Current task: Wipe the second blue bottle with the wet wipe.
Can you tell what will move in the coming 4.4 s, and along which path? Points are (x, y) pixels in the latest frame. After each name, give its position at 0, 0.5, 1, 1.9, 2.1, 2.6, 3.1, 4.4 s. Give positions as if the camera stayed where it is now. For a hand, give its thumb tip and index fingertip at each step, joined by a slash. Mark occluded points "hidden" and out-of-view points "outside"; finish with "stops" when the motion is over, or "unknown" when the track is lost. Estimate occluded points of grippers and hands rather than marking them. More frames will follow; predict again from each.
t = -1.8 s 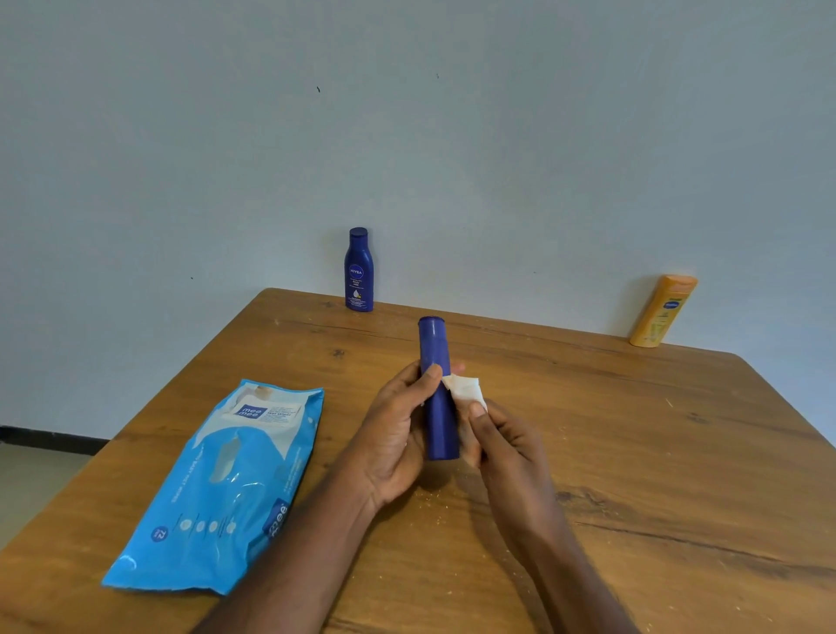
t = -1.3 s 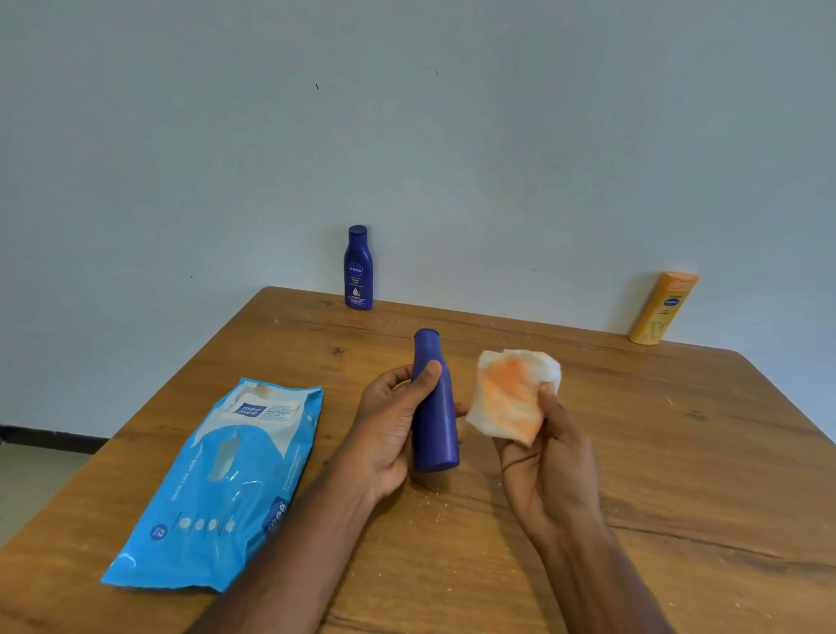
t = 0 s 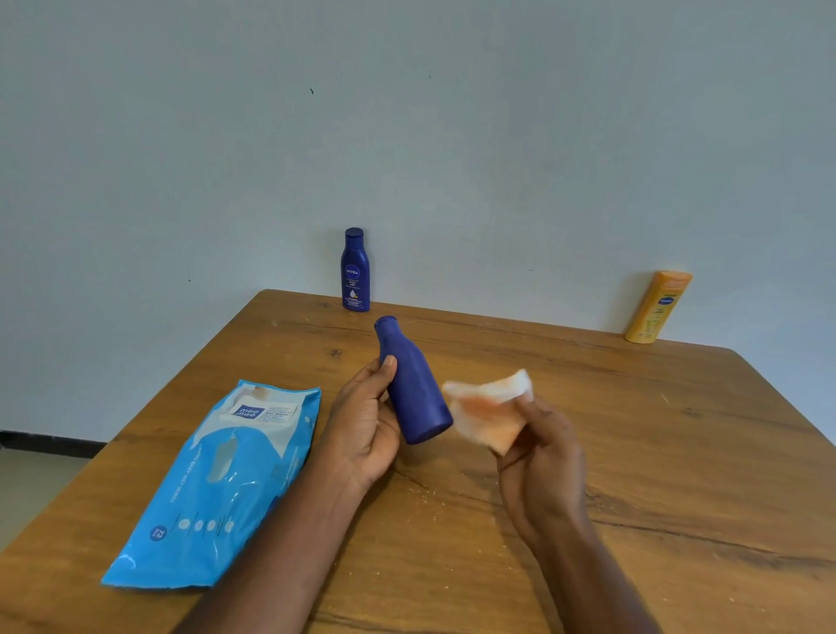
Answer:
plain dark blue bottle: (413, 383) (426, 401) (437, 398) (460, 392) (457, 392) (439, 395) (456, 380) (486, 288)
orange-stained white wet wipe: (489, 409) (447, 387) (445, 385) (514, 380) (488, 367) (532, 392) (511, 386) (534, 321)
left hand: (398, 363)/(406, 352) (406, 370)/(431, 370) (429, 366)/(438, 350) (463, 419)/(476, 356) (460, 416)/(467, 358) (455, 386)/(444, 339) (456, 367)/(442, 330) (480, 279)/(492, 248)
right hand: (523, 388)/(496, 386) (459, 400)/(439, 378) (460, 400)/(438, 381) (536, 369)/(497, 364) (510, 375)/(479, 368) (561, 382)/(541, 372) (536, 370)/(507, 366) (555, 305)/(542, 305)

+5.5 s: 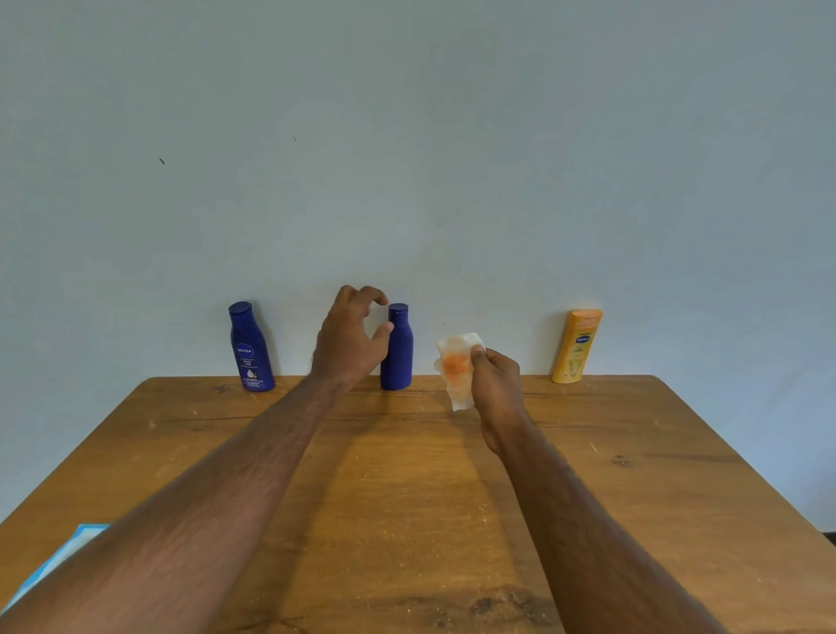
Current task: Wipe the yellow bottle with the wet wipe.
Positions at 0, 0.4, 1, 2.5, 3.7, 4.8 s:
orange-stained white wet wipe: (457, 369) (553, 377) (649, 375) (473, 508) (465, 512) (386, 486)
yellow Vaseline bottle: (576, 346) (576, 346) (580, 346) (389, 552) (344, 570) (351, 591)
left hand: (388, 326)/(384, 301) (502, 349)/(496, 337) (582, 353)/(557, 334) (366, 511)/(393, 514) (378, 566)/(376, 542) (339, 515)/(410, 542)
right hand: (479, 349)/(466, 348) (581, 359)/(562, 359) (676, 363)/(655, 365) (486, 496)/(479, 480) (470, 567)/(480, 485) (414, 511)/(404, 459)

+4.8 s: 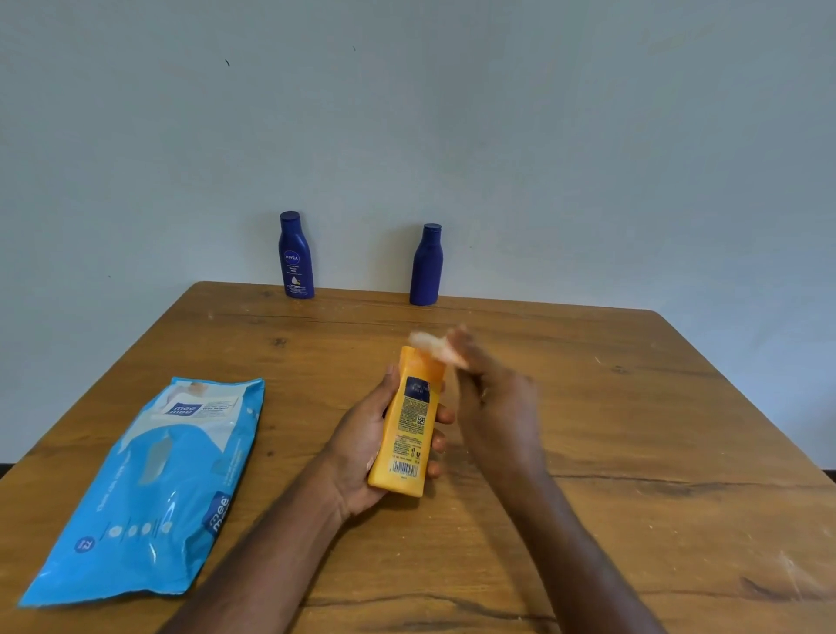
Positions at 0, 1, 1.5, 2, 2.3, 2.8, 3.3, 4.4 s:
orange-stained white wet wipe: (438, 348) (435, 346) (412, 349) (412, 350) (406, 355) (394, 361) (426, 349) (383, 374)
yellow Vaseline bottle: (409, 421) (403, 413) (403, 416) (403, 417) (396, 411) (397, 448) (412, 407) (376, 369)
left hand: (402, 363)/(454, 392) (395, 355)/(445, 381) (391, 357)/(437, 370) (388, 359)/(436, 370) (387, 366)/(431, 375) (406, 385)/(430, 386) (401, 374)/(420, 367) (355, 355)/(375, 345)
right hand: (460, 367)/(453, 328) (438, 372)/(439, 337) (425, 379)/(425, 341) (423, 376)/(424, 337) (415, 388)/(411, 349) (403, 385)/(396, 348) (431, 378)/(434, 340) (402, 408)/(391, 369)

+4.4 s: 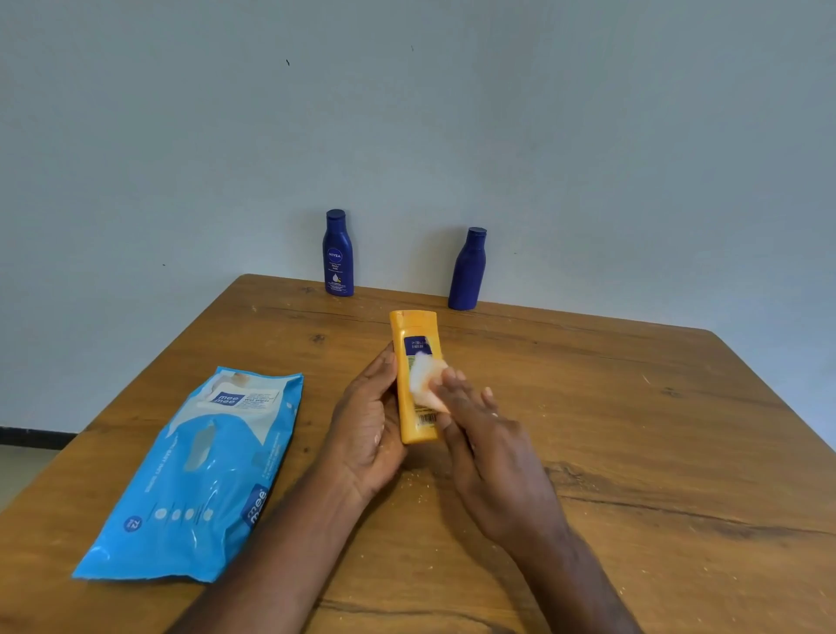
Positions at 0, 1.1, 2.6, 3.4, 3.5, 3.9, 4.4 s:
orange-stained white wet wipe: (426, 380) (393, 408) (460, 336) (490, 342) (487, 344) (498, 352) (463, 358)
yellow Vaseline bottle: (417, 374) (396, 362) (450, 411) (460, 415) (456, 416) (473, 400) (443, 426)
left hand: (397, 358)/(416, 349) (372, 347)/(400, 346) (441, 372)/(470, 360) (475, 396)/(475, 368) (477, 400)/(463, 356) (482, 431)/(468, 352) (459, 399)/(456, 380)
right hand: (444, 418)/(433, 375) (413, 442)/(396, 399) (465, 376)/(472, 332) (501, 363)/(474, 363) (500, 364)/(474, 361) (511, 361)/(487, 382) (470, 392)/(471, 350)

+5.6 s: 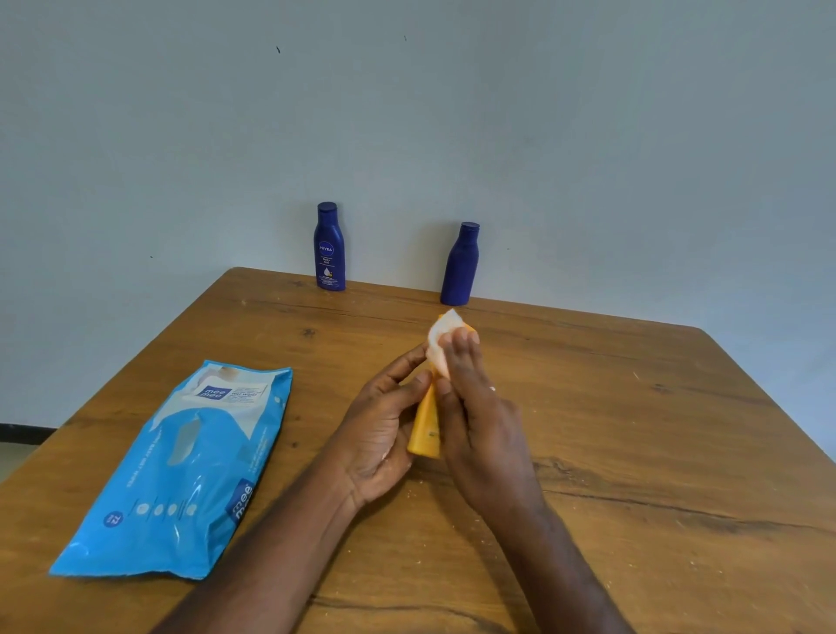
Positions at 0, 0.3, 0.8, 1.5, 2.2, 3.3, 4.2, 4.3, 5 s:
orange-stained white wet wipe: (445, 336) (431, 362) (394, 377) (390, 395) (410, 391) (466, 334) (471, 330) (447, 337) (456, 333)
yellow Vaseline bottle: (430, 404) (416, 365) (417, 355) (398, 355) (422, 359) (441, 398) (445, 393) (433, 412) (443, 391)
left hand: (433, 377)/(447, 349) (403, 357)/(412, 332) (396, 353)/(420, 348) (378, 350)/(396, 340) (404, 359)/(419, 335) (432, 377)/(451, 346) (437, 378)/(457, 350) (434, 378)/(458, 352) (429, 374)/(449, 351)
right hand: (442, 385)/(450, 334) (437, 401)/(434, 351) (409, 418)/(392, 371) (415, 429)/(395, 381) (436, 420)/(416, 378) (472, 372)/(477, 325) (466, 376)/(477, 327) (446, 385)/(449, 335) (460, 374)/(466, 325)

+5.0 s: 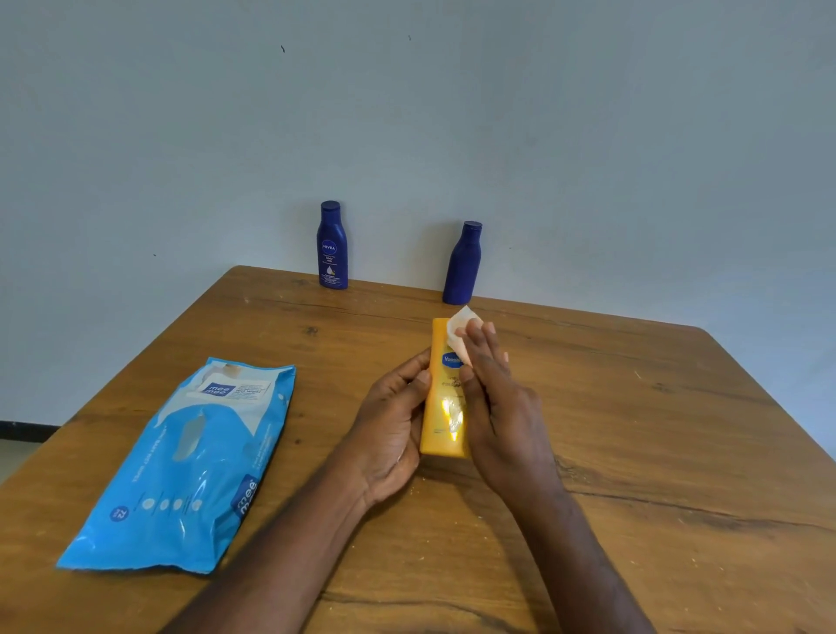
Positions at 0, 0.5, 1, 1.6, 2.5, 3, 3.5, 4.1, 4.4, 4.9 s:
orange-stained white wet wipe: (460, 331) (420, 391) (446, 357) (471, 345) (468, 335) (467, 329) (463, 341) (469, 350) (455, 348) (456, 356)
yellow Vaseline bottle: (447, 388) (417, 369) (432, 386) (448, 394) (418, 357) (418, 357) (407, 356) (418, 355) (433, 361) (446, 390)
left hand: (433, 372)/(452, 349) (401, 356)/(421, 351) (423, 374)/(448, 370) (436, 374)/(456, 372) (418, 367)/(422, 362) (416, 367)/(419, 361) (405, 360)/(397, 352) (429, 354)/(412, 331) (442, 358)/(456, 342) (461, 367)/(452, 332)
right hand: (464, 371)/(469, 323) (445, 419)/(426, 377) (458, 389)/(449, 349) (478, 371)/(453, 353) (469, 376)/(473, 327) (464, 373)/(479, 316) (465, 377)/(465, 332) (464, 381)/(472, 342) (454, 372)/(462, 333) (469, 376)/(452, 346)

